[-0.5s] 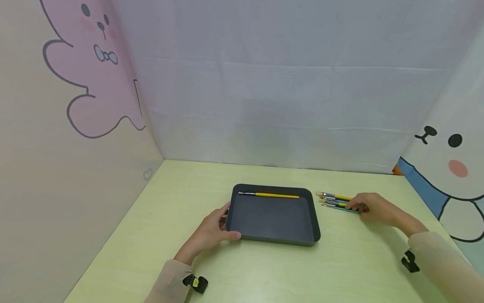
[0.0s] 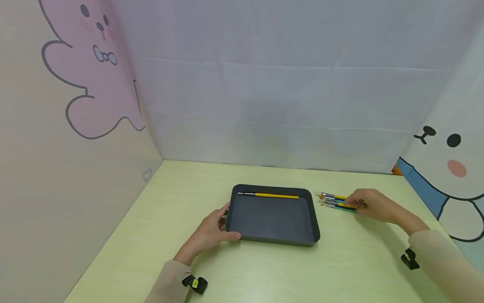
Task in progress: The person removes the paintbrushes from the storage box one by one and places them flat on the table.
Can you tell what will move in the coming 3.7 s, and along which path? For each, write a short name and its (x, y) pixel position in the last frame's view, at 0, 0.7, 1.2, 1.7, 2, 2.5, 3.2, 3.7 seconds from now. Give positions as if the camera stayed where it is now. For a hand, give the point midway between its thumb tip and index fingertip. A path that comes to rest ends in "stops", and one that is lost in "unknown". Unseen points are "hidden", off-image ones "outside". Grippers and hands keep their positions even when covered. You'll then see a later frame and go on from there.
yellow paintbrush with white bristles: (268, 195) (268, 195) (268, 195) (268, 195) (268, 195) (268, 196) (269, 201) (269, 206)
right hand: (348, 208) (311, 191) (283, 191) (268, 196) (264, 199) (262, 201) (264, 205) (267, 205)

